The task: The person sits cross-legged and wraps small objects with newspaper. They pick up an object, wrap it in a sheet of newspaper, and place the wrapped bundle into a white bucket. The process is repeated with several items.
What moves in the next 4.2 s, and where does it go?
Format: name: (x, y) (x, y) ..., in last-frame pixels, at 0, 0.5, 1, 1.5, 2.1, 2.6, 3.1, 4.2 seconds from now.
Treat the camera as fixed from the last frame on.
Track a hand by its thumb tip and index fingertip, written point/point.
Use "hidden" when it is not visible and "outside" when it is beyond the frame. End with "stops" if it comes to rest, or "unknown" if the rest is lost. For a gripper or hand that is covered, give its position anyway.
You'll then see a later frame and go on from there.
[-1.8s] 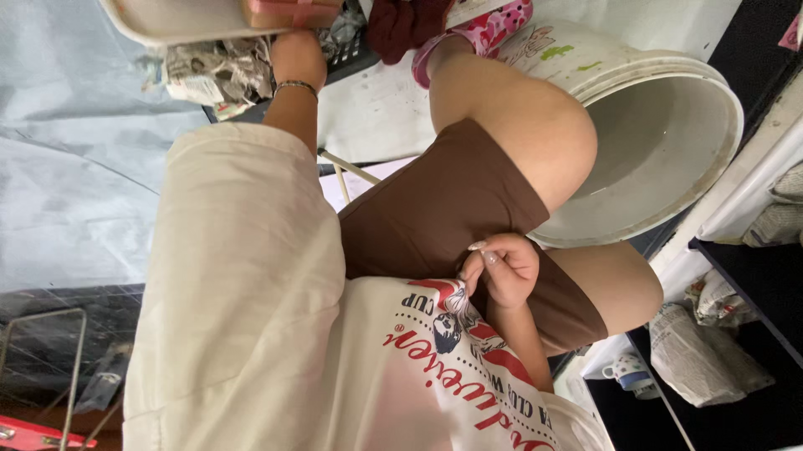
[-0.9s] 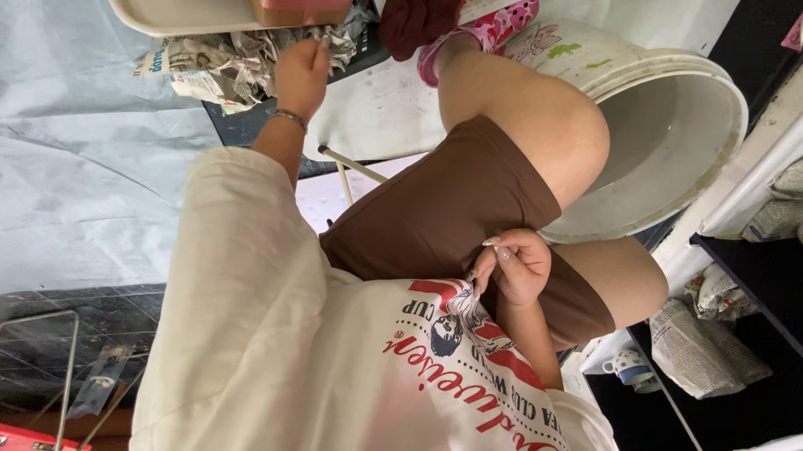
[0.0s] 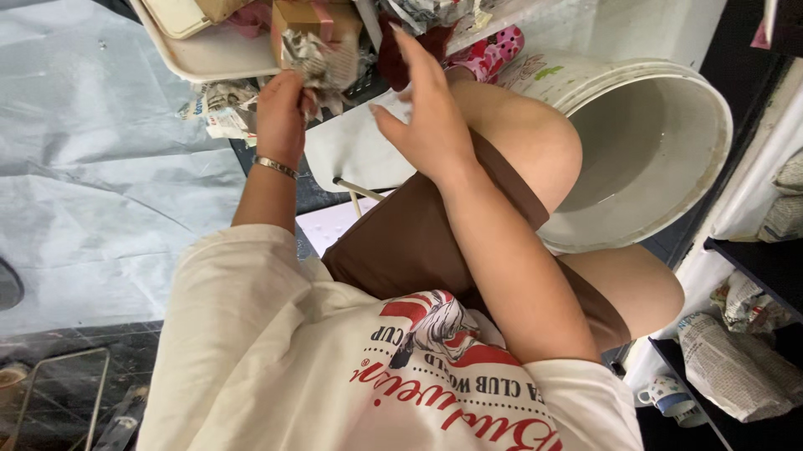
small crumpled newspaper piece: (319, 65) (392, 59) (416, 33) outside outside outside (531, 93) (530, 235)
crumpled newspaper wad: hidden hidden hidden (326, 32) (285, 24) outside outside hidden
left hand: (298, 72)/(307, 90) (365, 55)/(371, 63) (384, 82)/(371, 49) (296, 60)/(293, 46) (265, 54)/(274, 44) (261, 15)/(275, 10) (473, 52)/(479, 4) (510, 213)/(520, 205)
right hand: (371, 114)/(396, 29) (390, 71)/(388, 13) (420, 8)/outside outside outside outside (549, 97)/(556, 69) (576, 268)/(561, 268)

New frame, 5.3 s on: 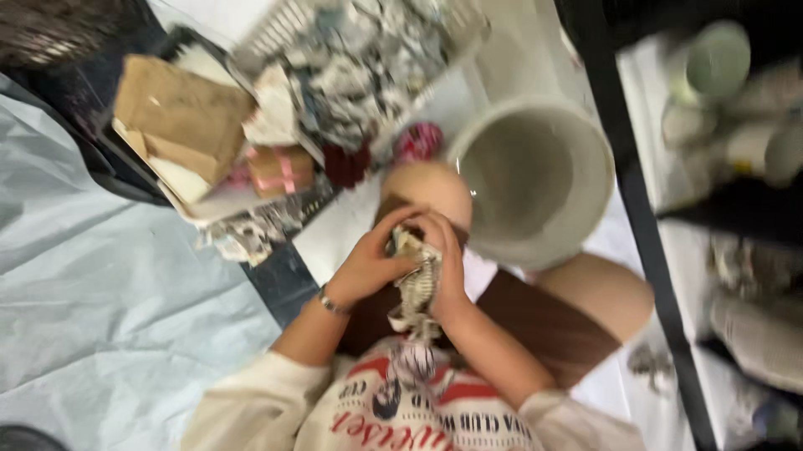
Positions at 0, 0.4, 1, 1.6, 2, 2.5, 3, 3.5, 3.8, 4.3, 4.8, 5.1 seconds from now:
small crumpled newspaper piece: (415, 282) (323, 59) hidden hidden hidden hidden hidden hidden hidden hidden hidden hidden
crumpled newspaper sheet: hidden hidden (337, 47) (324, 15) (406, 111) (396, 167) (244, 58) hidden hidden hidden hidden hidden
newspaper sheet with blue headline: hidden hidden hidden hidden hidden hidden hidden (367, 13) (360, 28) (319, 56) (450, 198) (444, 236)
left hand: (416, 265)/(418, 213) (327, 98)/(317, 67) (339, 68)/(328, 56) (315, 39)/outside (402, 231)/(397, 213) (413, 242)/(391, 179) (317, 113)/(291, 78) (382, 37)/outside (358, 41)/(350, 39) (296, 66)/(293, 83) (415, 244)/(427, 220) (417, 281)/(401, 202)
right hand: (402, 249)/(410, 225) (414, 188)/(414, 175) (416, 159)/(412, 146) (417, 162)/(413, 146) (464, 158)/(466, 116) (417, 253)/(415, 212) (389, 261)/(384, 223) (364, 266)/(352, 233) (361, 252)/(347, 221) (371, 249)/(361, 210) (455, 238)/(472, 193) (444, 262)/(485, 221)

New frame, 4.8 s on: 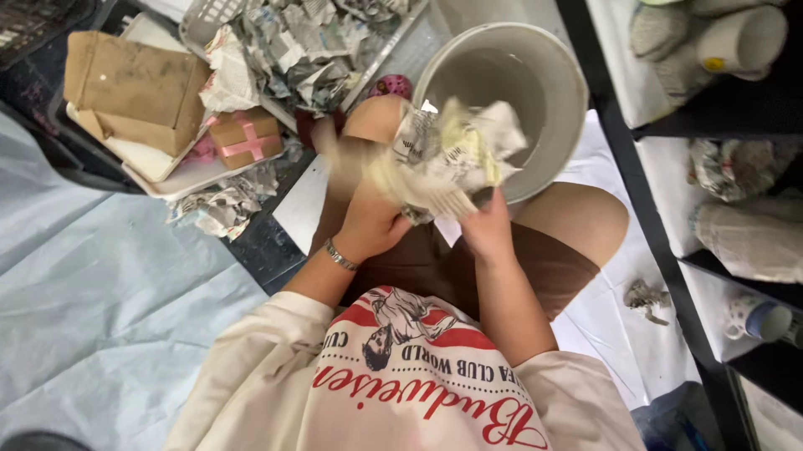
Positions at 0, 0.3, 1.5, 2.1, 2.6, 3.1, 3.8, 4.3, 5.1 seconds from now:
newspaper sheet with blue headline: (445, 160) (443, 192) (442, 213) (548, 262) (509, 254) (516, 233) (466, 207) (462, 210) (501, 227)
small torn newspaper scrap: hidden hidden (314, 122) (160, 84) hidden hidden hidden hidden hidden
left hand: (417, 210)/(425, 184) (423, 235)/(397, 159) (320, 135)/(331, 133) (157, 94)/(174, 93) (275, 63)/(264, 54) (315, 90)/(294, 71) (421, 210)/(432, 141) (294, 42)/(278, 26) (467, 226)/(477, 195)
right hand: (455, 200)/(467, 157) (447, 224)/(482, 177) (493, 211)/(487, 208) (566, 264)/(561, 255) (550, 264)/(547, 249) (556, 248)/(552, 230) (500, 226)/(498, 208) (500, 235)/(494, 220) (522, 229)/(522, 209)

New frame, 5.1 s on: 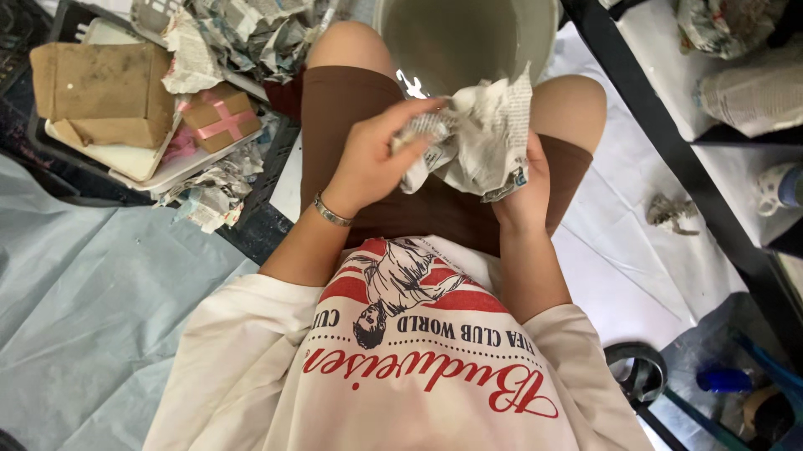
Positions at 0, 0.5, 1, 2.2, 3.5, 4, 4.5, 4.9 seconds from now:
newspaper sheet with blue headline: (474, 138) (469, 146) (459, 121) (469, 96) (475, 93) (434, 99) (413, 103) (395, 115)
left hand: (431, 142)/(435, 104) (418, 126)/(422, 91) (421, 119)/(423, 101) (426, 131)/(340, 85) (407, 125)/(416, 107) (338, 91)/(345, 99) (337, 82)/(344, 91) (328, 85)/(339, 85)
right hand: (502, 140)/(499, 119) (519, 142)/(509, 122) (541, 134)/(523, 119) (582, 115)/(553, 83) (468, 144)/(479, 102) (479, 140)/(488, 106) (455, 153)/(449, 132) (456, 169)/(452, 137)

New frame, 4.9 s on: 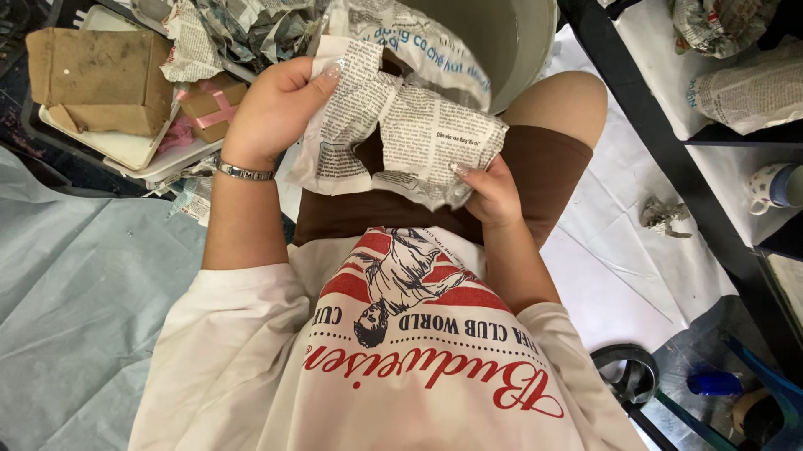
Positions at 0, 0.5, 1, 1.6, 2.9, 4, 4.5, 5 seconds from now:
newspaper sheet with blue headline: (401, 110) (396, 107) (395, 108) (399, 107) (405, 94) stops
left hand: (335, 76)/(347, 76) (328, 69)/(338, 74) (326, 67)/(313, 75) (363, 94)/(348, 45) (344, 101)/(321, 67) (351, 104)/(348, 87) (342, 96)/(330, 106) (343, 91)/(334, 97)
right hand: (460, 169)/(458, 136) (440, 176)/(436, 149) (443, 164)/(441, 137) (421, 174)/(416, 181) (430, 179)/(426, 181) (441, 157)/(435, 153) (441, 146)/(433, 148) (439, 146)/(431, 150)

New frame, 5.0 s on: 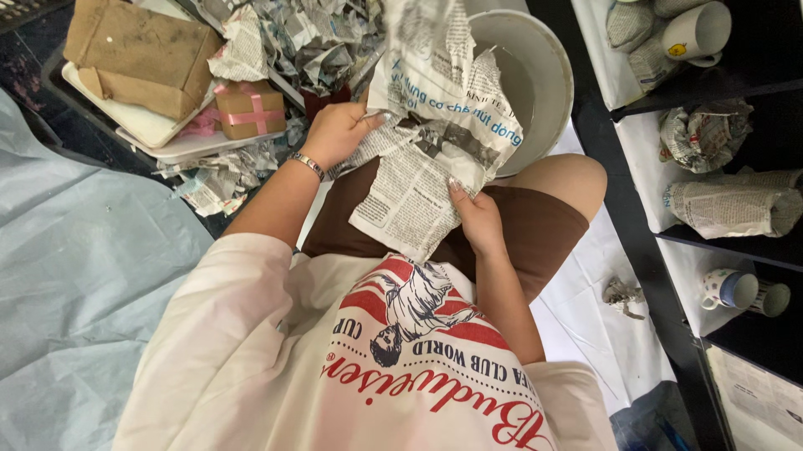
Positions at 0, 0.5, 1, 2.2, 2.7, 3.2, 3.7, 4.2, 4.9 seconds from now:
newspaper sheet with blue headline: (433, 135) (437, 143) (451, 145) (461, 139) (440, 154) (643, 172) (577, 158) (531, 109) (542, 135)
torn newspaper strip: hidden hidden hidden hidden (266, 54) (245, 7) hidden hidden hidden
left hand: (383, 118)/(371, 121) (355, 100)/(346, 105) (377, 150)/(357, 130) (342, 86)/(335, 79) (201, 32)/(207, 20) outside (325, 9)/outside (420, 119)/(421, 130) (276, 44)/(287, 48)
right hand: (455, 187)/(445, 188) (463, 201)/(454, 202) (472, 202)/(462, 202) (473, 205)/(462, 203) (493, 212)/(486, 209) (581, 232)/(564, 230) (542, 208)/(543, 195) (502, 171)/(501, 157) (523, 182)/(522, 167)

